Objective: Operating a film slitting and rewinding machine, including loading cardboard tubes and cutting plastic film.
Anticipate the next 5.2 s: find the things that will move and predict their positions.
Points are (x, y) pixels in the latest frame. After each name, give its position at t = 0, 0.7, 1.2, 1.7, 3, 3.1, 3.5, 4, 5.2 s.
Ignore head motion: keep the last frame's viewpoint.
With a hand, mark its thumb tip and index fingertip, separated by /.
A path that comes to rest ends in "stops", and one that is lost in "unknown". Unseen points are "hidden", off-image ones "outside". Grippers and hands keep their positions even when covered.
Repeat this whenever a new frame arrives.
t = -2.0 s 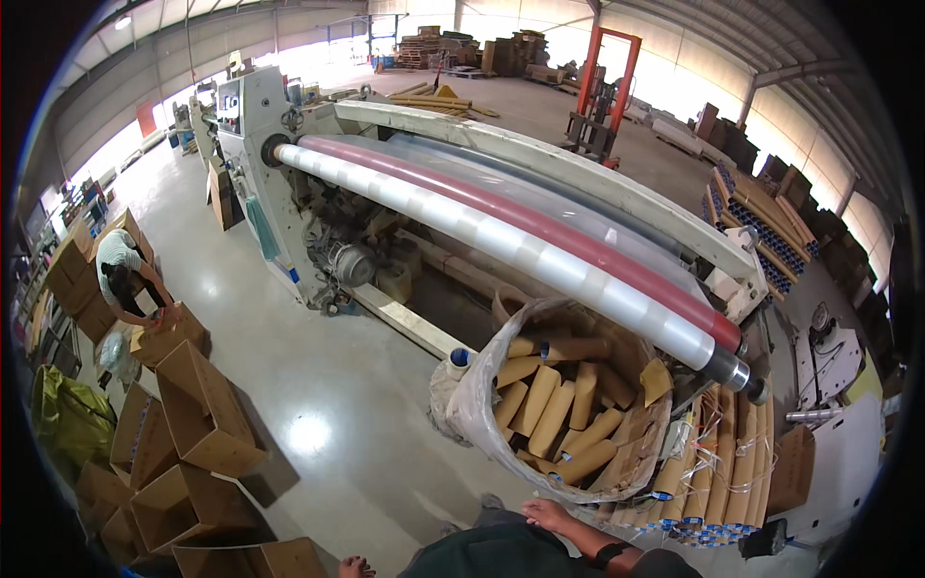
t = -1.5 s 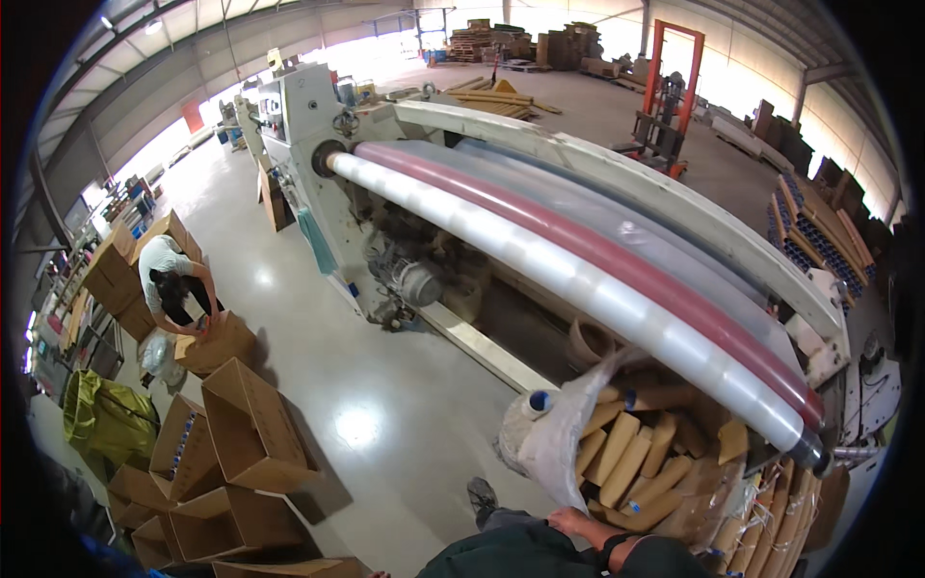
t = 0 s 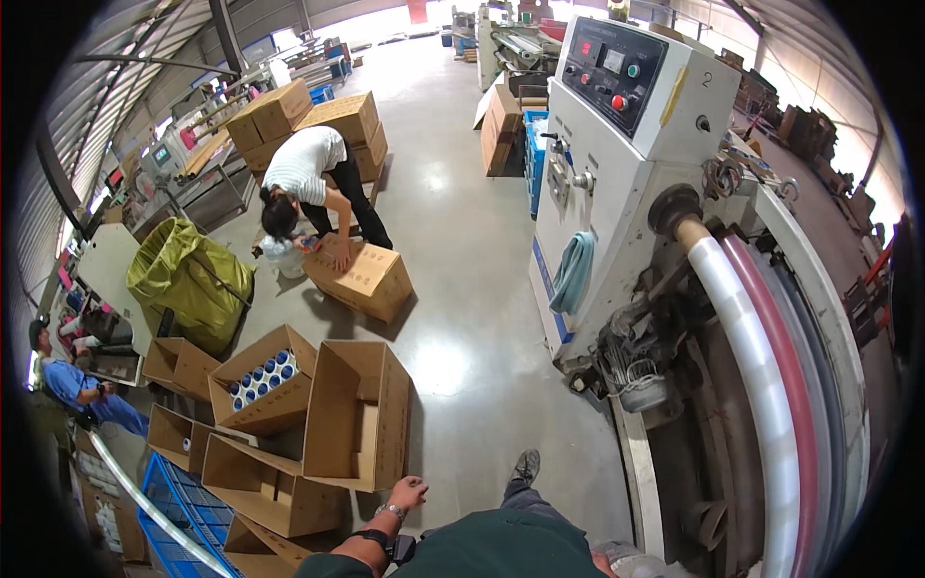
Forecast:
left hand: (427, 486)/(423, 481) (428, 393)/(430, 395) (462, 321)/(463, 318) (468, 332)/(470, 324) (498, 299)/(502, 298) (488, 297)/(492, 296) stops
right hand: (585, 556)/(586, 550) (589, 465)/(583, 469) (550, 469)/(544, 475) (548, 469)/(543, 472) (478, 450)/(471, 457) (480, 448)/(473, 455) (487, 442)/(481, 450) stops

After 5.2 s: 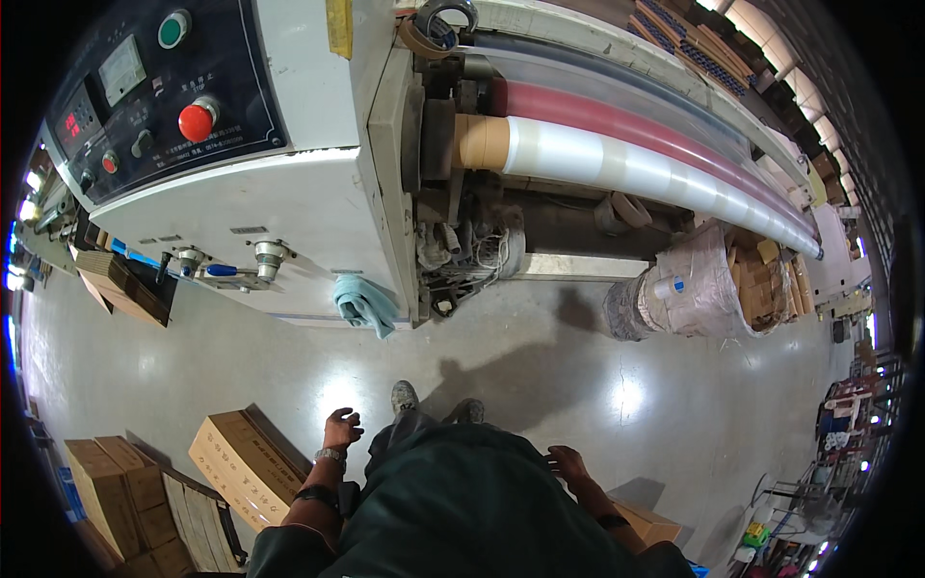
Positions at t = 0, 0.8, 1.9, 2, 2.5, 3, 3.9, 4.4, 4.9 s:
left hand: (361, 425)/(354, 413) (364, 426)/(359, 417) (198, 324)/(183, 309) (193, 307)/(178, 290) (192, 277)/(190, 265) (187, 274)/(188, 280) (181, 271)/(184, 282) (185, 270)/(186, 281) (190, 268)/(191, 279)
right hand: (552, 449)/(548, 450) (552, 449)/(547, 449) (493, 355)/(491, 345) (448, 336)/(448, 319) (336, 315)/(335, 290) (378, 315)/(376, 297) (417, 316)/(414, 301) (409, 323)/(405, 305) (308, 313)/(301, 283)

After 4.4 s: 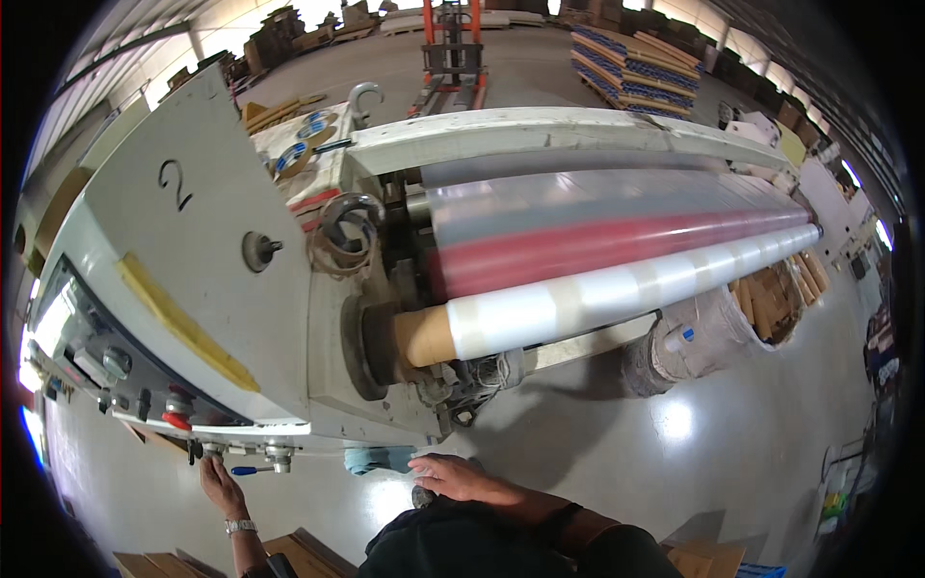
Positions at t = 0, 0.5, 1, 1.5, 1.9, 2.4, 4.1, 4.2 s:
long roll of white plastic film: (668, 282) (668, 282) (668, 282) (668, 282) (668, 282) (668, 282) (694, 273) (696, 272)
blue-handled valve lever: (243, 471) (243, 471) (237, 471) (256, 473) (272, 474) (296, 475) hidden hidden
left hand: (213, 457)/(216, 464) (217, 458)/(221, 465) (219, 457)/(220, 459) (222, 458)/(220, 454) (220, 458)/(220, 456) (179, 460)/(180, 457) (573, 333)/(574, 275) (577, 328)/(575, 271)
right hand: (417, 482)/(412, 465) (326, 495)/(314, 470) (260, 478)/(252, 464) (246, 472)/(251, 471) (247, 470)/(251, 470) (307, 482)/(310, 473) (741, 276)/(736, 241) (743, 276)/(735, 241)

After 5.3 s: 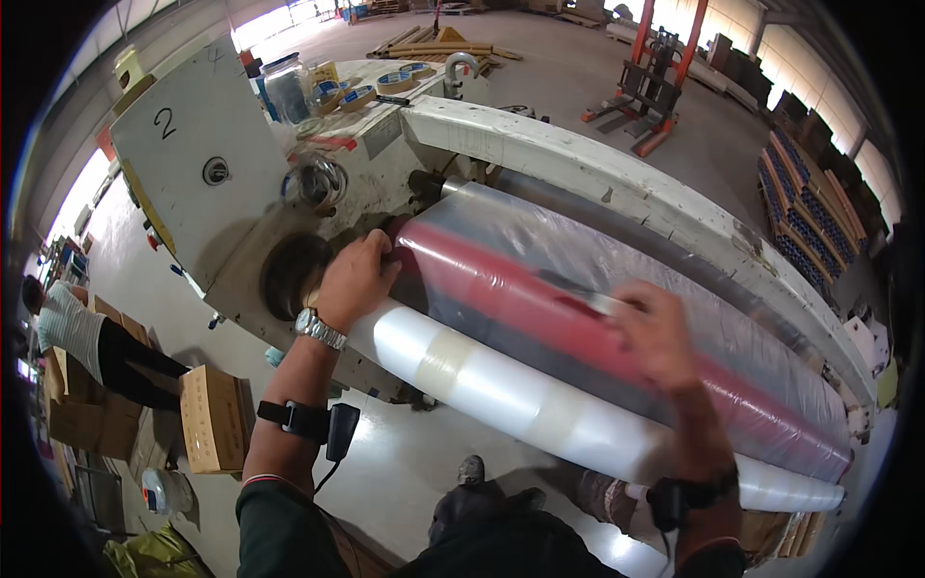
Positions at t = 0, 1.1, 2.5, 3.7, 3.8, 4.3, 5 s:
long roll of white plastic film: (542, 412) (542, 412) (655, 476) (747, 487) (765, 490) (803, 480) (820, 488)
utility knife: (590, 298) (706, 438) (824, 344) hidden hidden hidden hidden
left hand: (395, 269)/(385, 250) (335, 245)/(342, 243) (549, 409)/(511, 396) (545, 426)/(525, 395) (614, 446)/(598, 418) (753, 477)/(743, 452) (815, 495)/(810, 483)
right hand: (618, 306)/(612, 306) (707, 452)/(707, 454) (826, 353)/(822, 346) (740, 516)/(754, 466) (764, 517)/(791, 477) (810, 497)/(820, 478) (824, 515)/(824, 506)

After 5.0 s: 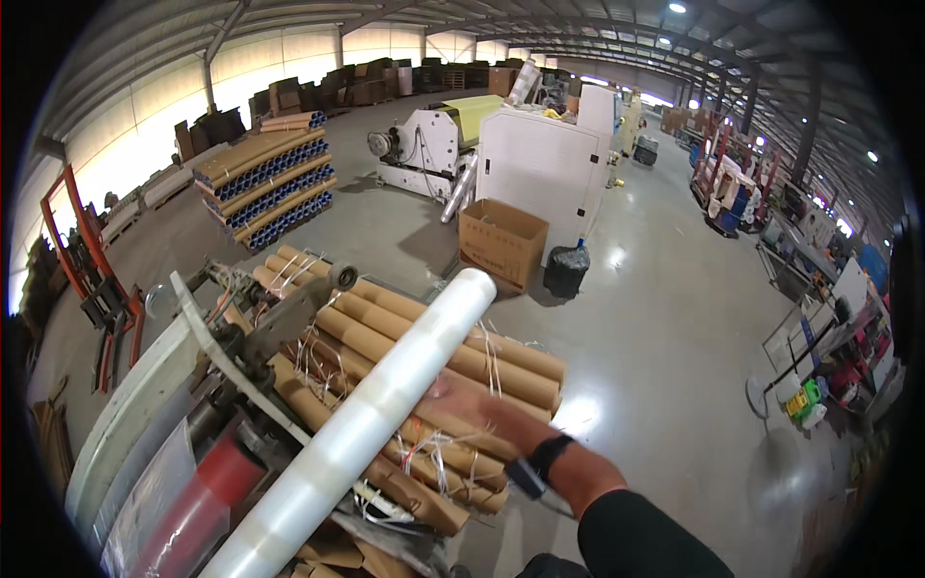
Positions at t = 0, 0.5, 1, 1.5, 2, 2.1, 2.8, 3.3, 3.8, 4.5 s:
long roll of white plastic film: (340, 452) (487, 278) (589, 268) (644, 234) hidden hidden hidden outside hidden hidden
left hand: (284, 529)/(283, 512) (401, 397)/(412, 371) (589, 289)/(570, 267) (720, 236)/(701, 213) (772, 531)/(802, 489) (736, 554)/(758, 523) unknown
right hand: (460, 384)/(450, 373) (537, 238)/(512, 240) (672, 237)/(644, 228) (720, 363)/(758, 338) (791, 526)/(798, 511) (793, 560)/(796, 549) unknown

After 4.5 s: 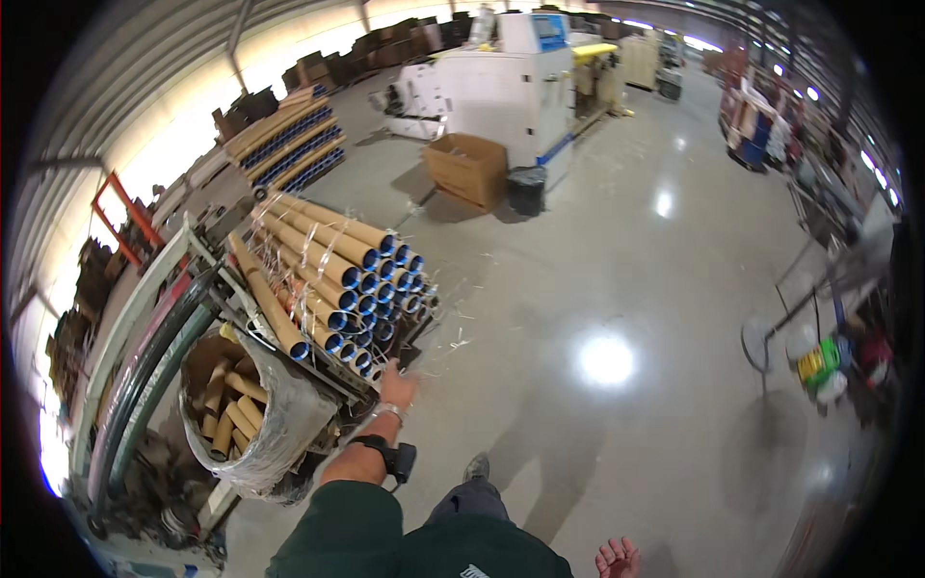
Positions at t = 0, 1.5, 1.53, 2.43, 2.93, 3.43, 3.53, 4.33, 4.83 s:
long cardboard tube: (266, 296) (273, 313) (275, 313) (332, 204) (290, 264) (206, 386) (199, 399) (199, 399) (135, 435)
short cardboard tube: hidden hidden hidden hidden hidden hidden hidden (232, 344) (228, 279)
left hand: (423, 378)/(402, 364) (311, 373)/(289, 393) (304, 380)/(287, 401) (246, 250)/(249, 252) (205, 318)/(209, 324) (276, 429)/(270, 443) (282, 432)/(275, 445) (196, 346)/(181, 333) (141, 394)/(131, 378)
right hand: (639, 553)/(624, 539) (287, 309)/(289, 324) (282, 307)/(282, 322) (408, 142)/(414, 131) (341, 152)/(338, 152) (201, 380)/(197, 382) (197, 401)/(198, 403) (243, 337)/(233, 333) (241, 271)/(224, 258)

